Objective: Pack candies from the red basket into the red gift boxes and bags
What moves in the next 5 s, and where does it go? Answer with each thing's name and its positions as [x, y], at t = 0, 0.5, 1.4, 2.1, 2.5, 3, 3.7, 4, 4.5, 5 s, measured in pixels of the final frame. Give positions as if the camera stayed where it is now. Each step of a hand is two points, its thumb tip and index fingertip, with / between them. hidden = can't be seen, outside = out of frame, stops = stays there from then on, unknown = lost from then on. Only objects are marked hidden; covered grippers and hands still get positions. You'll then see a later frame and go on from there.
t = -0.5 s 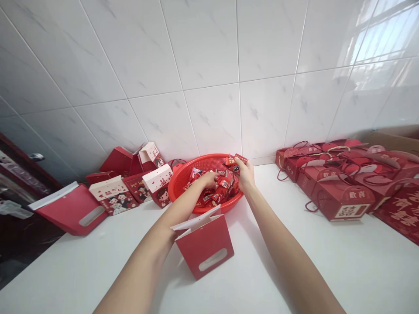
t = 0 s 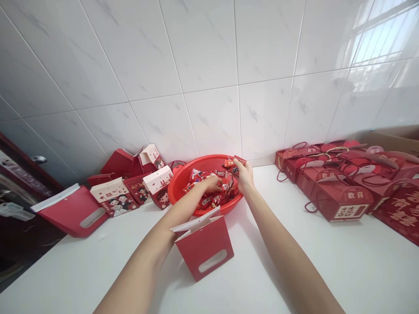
red gift bag with window: [205, 246] [205, 246] [205, 246] [208, 245] [212, 243] [212, 244] [213, 242] [213, 243] [213, 243] [210, 236]
bunch of red-wrapped candies: [237, 167] [236, 167] [192, 176] [214, 196] [211, 206] [203, 211] [205, 208] [206, 222] [212, 268] [207, 268]
right hand: [232, 158]/[235, 160] [232, 157]/[234, 160] [198, 170]/[199, 173] [209, 200]/[211, 199] [208, 211]/[218, 210] [201, 207]/[209, 206] [192, 200]/[202, 207] [197, 216]/[204, 223] [201, 215]/[199, 220] [212, 194]/[209, 190]

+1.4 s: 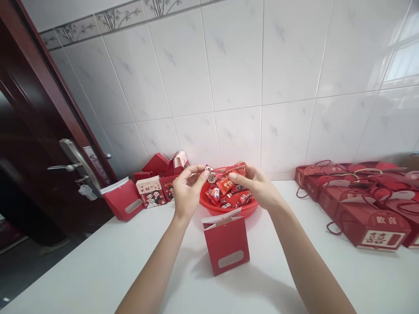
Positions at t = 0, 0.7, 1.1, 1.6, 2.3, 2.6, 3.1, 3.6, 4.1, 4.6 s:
bunch of red-wrapped candies: [226, 176] [243, 192] [237, 203] [230, 206] [232, 204] [231, 217] [234, 257] [228, 257] [230, 258] [230, 260]
left hand: [211, 171]/[206, 170] [211, 221]/[217, 222] [223, 227]/[222, 206] [223, 227]/[222, 208] [222, 225]/[221, 208] [223, 225]/[224, 207] [221, 221]/[222, 208] [216, 220]/[208, 199] [218, 222]/[216, 221] [215, 222]/[215, 218]
right hand: [230, 173]/[228, 175] [238, 196]/[239, 196] [233, 207]/[242, 207] [227, 204]/[233, 204] [220, 197]/[228, 204] [223, 212]/[228, 219] [226, 211]/[224, 215] [237, 194]/[234, 191] [238, 209]/[241, 222] [237, 216]/[242, 226]

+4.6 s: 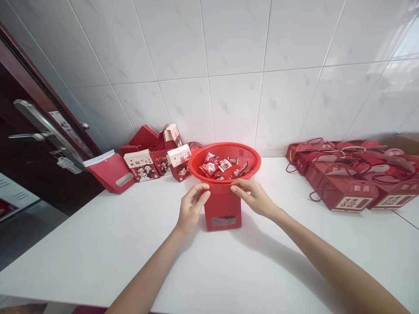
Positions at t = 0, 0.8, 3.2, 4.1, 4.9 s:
red gift bag with window: [223, 207] [233, 192] hidden [391, 207] [391, 207]
red and cream gift box with cartoon couple: [180, 163] [180, 163] [180, 163] [175, 169] [239, 224]
bunch of red-wrapped candies: [223, 222] [231, 207] hidden hidden hidden
left hand: [209, 192]/[209, 189] [207, 193]/[216, 187] [232, 217]/[235, 212] [169, 156]/[169, 158] [256, 201]/[250, 210]
right hand: [230, 186]/[234, 195] [249, 168]/[248, 176] [350, 184]/[348, 184] [248, 235]/[240, 240] [248, 216]/[241, 219]

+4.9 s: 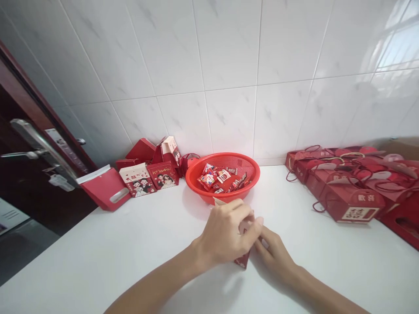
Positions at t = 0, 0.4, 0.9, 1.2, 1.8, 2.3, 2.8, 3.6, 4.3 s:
red and cream gift box with cartoon couple: [241, 244] [233, 237] [231, 241] [230, 243] [228, 246] stops
left hand: [258, 218]/[252, 227] [236, 205]/[232, 212] [240, 211]/[233, 219] [217, 185]/[224, 186] [222, 198]/[231, 192] [236, 182]/[240, 178] [232, 179]/[235, 169] [235, 181]/[238, 173] [227, 171]/[226, 173]
right hand: [251, 233]/[243, 237] [251, 230]/[243, 237] [250, 231]/[240, 235] [248, 234]/[240, 236] [247, 238]/[241, 237] [247, 237]/[241, 238] [247, 239]/[242, 239] [246, 240]/[241, 240] [258, 219]/[252, 219]

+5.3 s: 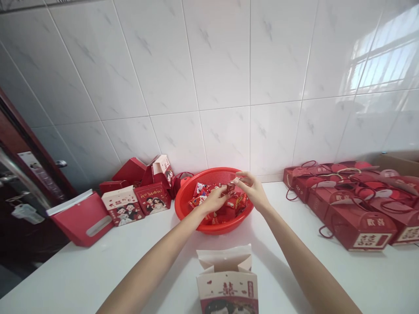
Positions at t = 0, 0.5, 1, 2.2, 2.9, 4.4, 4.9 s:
bunch of candies with striped red and white packet: [235, 182] [247, 177] [241, 183] hidden [247, 180] [248, 176] [248, 176]
red plastic basket: [215, 201] [215, 201] [217, 201] hidden [227, 201] stops
left hand: [230, 195]/[234, 193] [238, 210]/[245, 203] [233, 225]/[238, 219] [227, 198]/[228, 191] [228, 187]/[224, 189] [222, 208]/[227, 196] [230, 204]/[232, 197]
right hand: [235, 180]/[235, 175] [244, 178]/[241, 178] [240, 185]/[237, 185] unknown

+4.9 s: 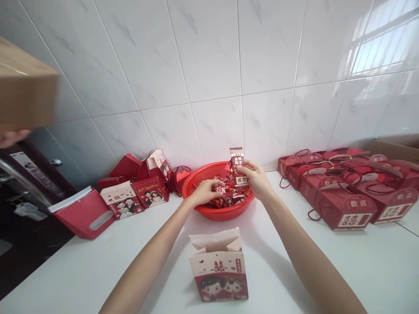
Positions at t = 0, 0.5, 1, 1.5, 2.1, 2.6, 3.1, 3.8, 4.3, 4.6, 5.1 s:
red and cream gift box with cartoon couple: [219, 272] [219, 272] [219, 272] [219, 272] [217, 250] [219, 251] [219, 252] [219, 246] stops
bunch of candies with striped red and white packet: [238, 167] [232, 170] [214, 182] [203, 215] [208, 199] [216, 221] [209, 226] hidden hidden hidden hidden
left hand: [223, 194]/[226, 188] [219, 180]/[215, 169] [197, 201]/[196, 192] [209, 237]/[213, 238] [211, 235]/[214, 214] [213, 236]/[216, 212] [213, 235]/[216, 219] [210, 223]/[216, 216] [206, 221]/[213, 210] [207, 217]/[207, 206] [209, 220]/[210, 207]
right hand: [236, 166]/[236, 164] [228, 170]/[229, 166] [215, 186]/[213, 180] [213, 219]/[212, 225] [212, 205]/[211, 209] [214, 214]/[214, 222] [214, 226]/[211, 229] [224, 201]/[224, 205] [224, 212]/[226, 210] [224, 213]/[225, 211] [221, 215]/[221, 230]

